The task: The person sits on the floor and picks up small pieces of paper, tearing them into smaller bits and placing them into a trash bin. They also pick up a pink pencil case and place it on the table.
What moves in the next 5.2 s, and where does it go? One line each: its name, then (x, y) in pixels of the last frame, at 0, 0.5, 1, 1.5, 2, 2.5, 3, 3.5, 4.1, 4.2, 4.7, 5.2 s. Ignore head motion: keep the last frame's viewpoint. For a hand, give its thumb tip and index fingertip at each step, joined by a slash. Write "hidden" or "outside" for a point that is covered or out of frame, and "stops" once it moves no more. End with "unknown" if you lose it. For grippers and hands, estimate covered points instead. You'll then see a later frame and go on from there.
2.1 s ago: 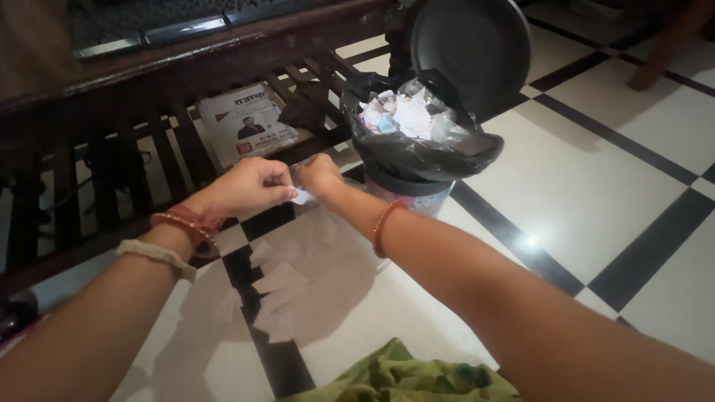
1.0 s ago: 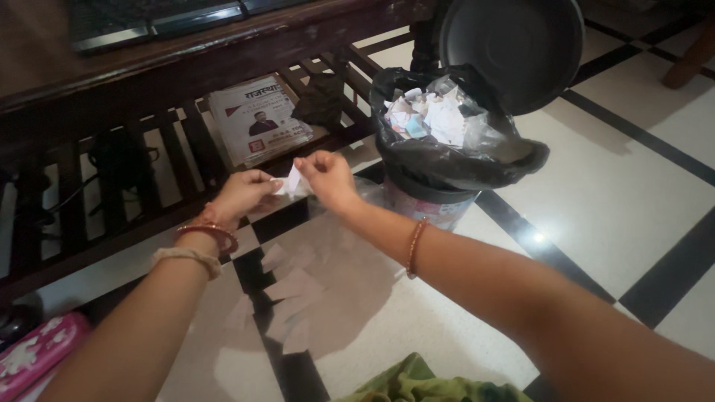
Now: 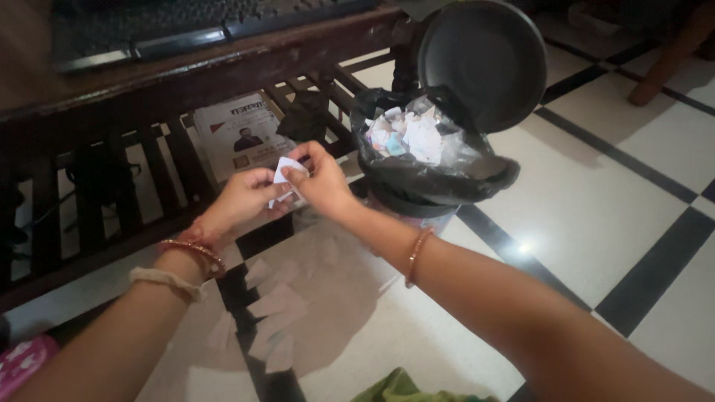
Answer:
black bin liner: (430, 168) (430, 168) (423, 168) (432, 159) (420, 154) (427, 180) (423, 169) stops
clear plastic bag: (324, 229) (324, 229) (324, 229) (324, 229) (324, 229) (324, 229) (324, 229) (324, 229) (324, 229) (259, 222) (222, 212) (159, 243)
white paper scraps: (287, 176) (385, 82) (419, 137) hidden hidden hidden hidden hidden hidden hidden hidden hidden
left hand: (290, 181)/(293, 183) (317, 99)/(327, 119) (362, 138)/(356, 150) (356, 122)/(355, 128) (341, 91)/(346, 120) (363, 144)/(347, 161) (301, 116)/(305, 115) (264, 206)/(265, 200) (277, 238)/(275, 227) (274, 240)/(278, 224) (279, 226)/(250, 180) (172, 218)/(187, 212)
right hand: (286, 170)/(292, 164) (389, 72)/(389, 66) (411, 109)/(418, 92) (427, 136)/(424, 122) (420, 89)/(428, 86) (390, 199)/(392, 190) (339, 126)/(340, 119) (277, 231)/(275, 220) (324, 234)/(309, 197) (327, 222)/(318, 205) (280, 191)/(284, 186) (204, 218)/(214, 179)

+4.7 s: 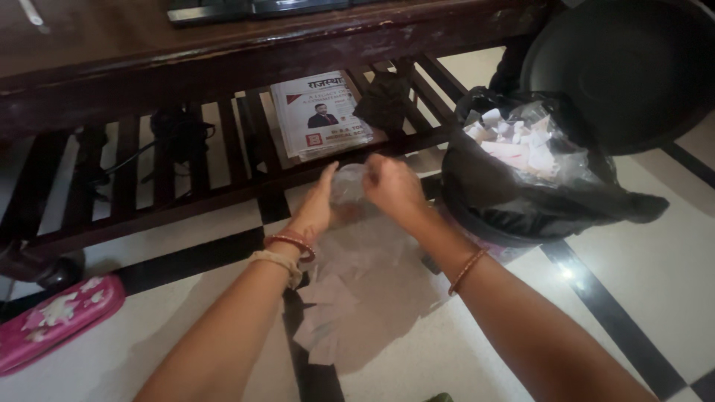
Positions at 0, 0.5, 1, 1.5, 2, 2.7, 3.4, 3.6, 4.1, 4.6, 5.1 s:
clear plastic bag: (352, 199) (274, 216) (209, 233) (209, 233) (176, 244) stops
white paper scraps: hidden hidden hidden hidden hidden hidden (331, 259) (340, 241) (369, 202) (470, 154) (571, 66)
left hand: (359, 213)/(337, 160) (256, 185)/(270, 181) (217, 219)/(201, 218) (213, 230)/(201, 224) (295, 235)/(294, 229) (315, 267)/(315, 257) (311, 261)/(317, 248) (324, 241)/(328, 239) (372, 212)/(368, 206) (463, 145)/(453, 140) (585, 51)/(565, 58)
right hand: (367, 177)/(371, 172) (294, 192)/(310, 153) (243, 243)/(238, 207) (255, 242)/(253, 213) (326, 233)/(325, 218) (347, 276)/(336, 260) (342, 268)/(335, 250) (346, 254)/(344, 226) (376, 207)/(373, 205) (456, 126)/(464, 135) (650, 25)/(638, 49)

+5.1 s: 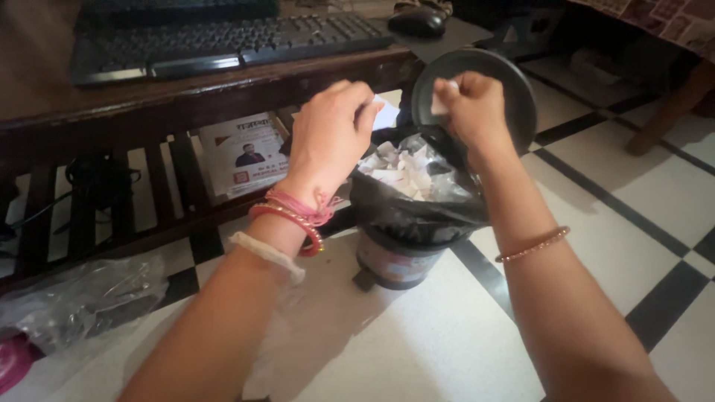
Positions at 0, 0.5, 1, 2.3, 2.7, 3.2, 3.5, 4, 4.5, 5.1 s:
white paper scraps: (384, 113) (407, 163) hidden hidden hidden hidden hidden hidden hidden hidden
white paper scraps: hidden hidden hidden (184, 344) (184, 344) (184, 344) (187, 339) (206, 283) (275, 213) (392, 125)
left hand: (377, 105)/(369, 109) (398, 147)/(390, 142) (329, 136)/(320, 136) (185, 311)/(190, 303) (173, 319)/(181, 314) (172, 332)/(174, 333) (171, 329)/(182, 321) (218, 295)/(216, 279) (272, 212)/(272, 211) (384, 130)/(376, 134)
right hand: (438, 83)/(438, 98) (432, 140)/(433, 133) (353, 134)/(356, 134) (201, 318)/(197, 310) (209, 327)/(200, 317) (206, 335)/(203, 321) (214, 330)/(215, 322) (214, 282)/(223, 275) (275, 198)/(283, 202) (398, 108)/(400, 125)

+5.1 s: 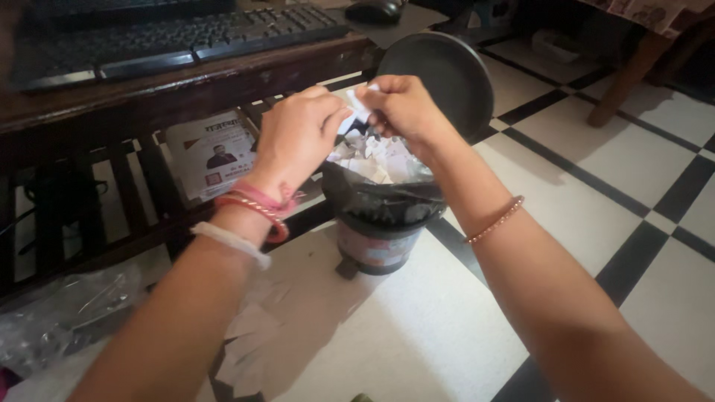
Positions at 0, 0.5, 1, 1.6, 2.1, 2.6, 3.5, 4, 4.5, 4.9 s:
white paper scraps: (353, 106) (371, 140) (373, 160) hidden hidden hidden hidden hidden hidden hidden
left hand: (346, 112)/(340, 117) (362, 144)/(355, 139) (358, 136)/(374, 126) (316, 137)/(313, 130) (223, 202)/(222, 199) (226, 255)/(220, 254) (207, 310)/(209, 306) (205, 338)/(211, 326) (192, 343)/(199, 335) (221, 325)/(227, 316)
right hand: (360, 90)/(364, 107) (406, 118)/(408, 123) (392, 124)/(397, 126) (321, 136)/(325, 131) (231, 207)/(241, 201) (245, 258)/(247, 255) (250, 296)/(251, 295) (239, 346)/(236, 326) (239, 342)/(236, 324) (232, 328)/(240, 320)

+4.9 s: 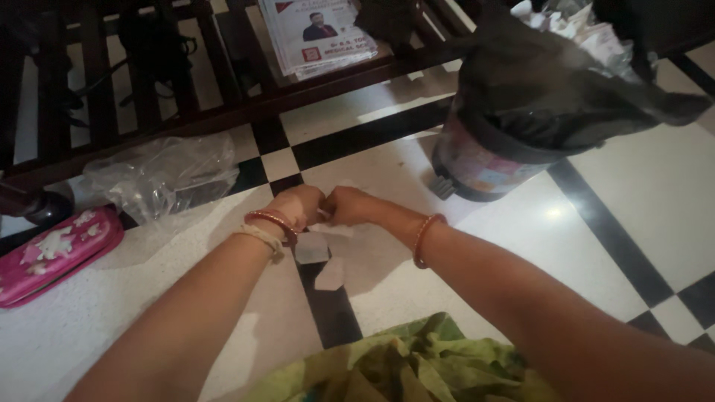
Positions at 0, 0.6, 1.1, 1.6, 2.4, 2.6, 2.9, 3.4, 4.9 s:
black bin liner: (559, 84) (559, 84) (559, 84) (559, 84) (535, 107) (537, 102) (533, 93) (539, 89) (565, 79)
white paper scraps: (326, 221) (374, 183) (502, 43) outside (578, 10) hidden hidden hidden hidden
left hand: (323, 219)/(326, 212) (363, 195)/(356, 176) (466, 41)/(463, 32) outside (488, 21)/(485, 25) (493, 12)/(496, 1) (500, 14)/outside outside (352, 190)/(360, 171)
right hand: (326, 225)/(333, 218) (374, 176)/(378, 174) (531, 4)/(509, 10) outside (609, 6)/outside (576, 18)/(560, 11) (564, 18)/(561, 6) outside (371, 196)/(369, 181)

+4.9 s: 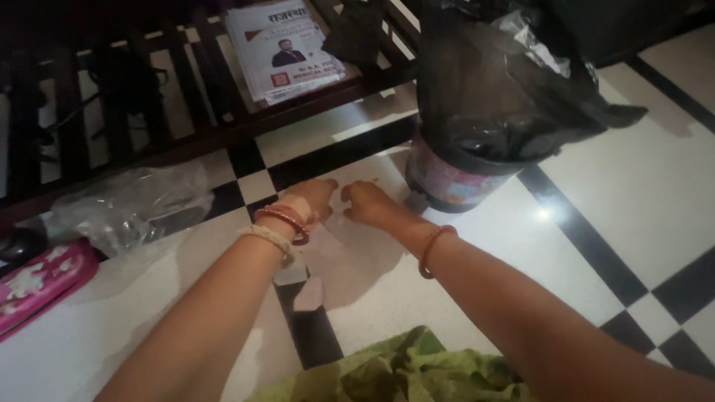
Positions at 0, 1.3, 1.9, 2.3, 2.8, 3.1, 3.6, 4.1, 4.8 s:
black bin liner: (508, 84) (508, 84) (508, 84) (508, 84) (508, 84) (528, 117) (526, 107) (516, 96) (504, 85)
white paper scraps: (337, 218) (338, 209) (362, 155) (396, 84) outside (572, 20) hidden hidden hidden
left hand: (326, 210)/(333, 191) (322, 211)/(334, 200) (362, 160)/(360, 154) (391, 77)/(393, 60) outside (563, 97)/(546, 49) (594, 45)/(580, 40) outside (353, 113)/(356, 113)
right hand: (348, 214)/(345, 199) (350, 210)/(347, 207) (363, 157)/(359, 153) (403, 87)/(385, 80) outside (588, 8)/(570, 9) (566, 54)/(556, 38) outside (373, 113)/(366, 111)

